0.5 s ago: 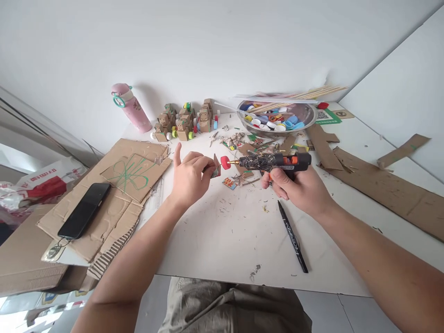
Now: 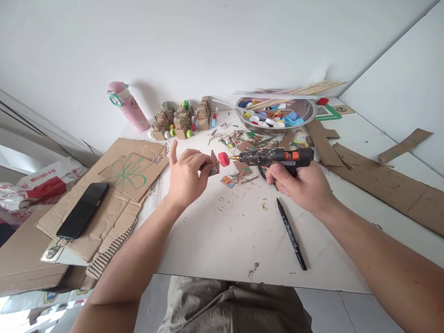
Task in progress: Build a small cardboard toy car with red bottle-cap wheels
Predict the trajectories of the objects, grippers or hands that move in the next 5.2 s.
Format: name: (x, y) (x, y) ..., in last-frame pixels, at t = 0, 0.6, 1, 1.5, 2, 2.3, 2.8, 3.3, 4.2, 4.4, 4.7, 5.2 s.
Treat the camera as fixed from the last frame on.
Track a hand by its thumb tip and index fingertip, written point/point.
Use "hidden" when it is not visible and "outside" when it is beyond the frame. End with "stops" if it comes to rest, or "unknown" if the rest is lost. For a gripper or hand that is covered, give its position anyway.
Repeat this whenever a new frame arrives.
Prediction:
red bottle cap: (223, 159) (224, 159) (224, 160) (250, 192) (257, 203) (257, 203) (247, 195) (242, 184) (249, 180) (251, 183) (246, 178) (250, 183)
small cardboard car body with axle: (213, 165) (213, 165) (214, 165) (238, 195) (246, 207) (247, 210) (243, 205) (238, 194) (243, 193) (246, 197) stops
black hot glue gun: (281, 159) (281, 160) (282, 159) (261, 155) (251, 159) (242, 163) (234, 162) (226, 156) (223, 154) (225, 155) (221, 153) (223, 156)
long translucent glue stick: hidden hidden hidden hidden hidden hidden hidden hidden (350, 124) (372, 99) (322, 127) (308, 141)
left hand: (207, 163)/(211, 171) (205, 162)/(209, 171) (206, 163)/(210, 171) (250, 198)/(233, 204) (266, 215)/(247, 217) (269, 217)/(246, 220) (250, 204)/(249, 210) (244, 190)/(246, 200) (250, 193)/(249, 194) (251, 196)/(253, 195) (246, 193)/(254, 192) (250, 194)/(251, 197)
right hand: (268, 163)/(272, 184) (270, 163)/(274, 184) (268, 163)/(274, 184) (257, 165)/(241, 169) (251, 175)/(231, 176) (249, 175)/(230, 182) (252, 122)/(251, 130) (237, 109)/(240, 109) unknown

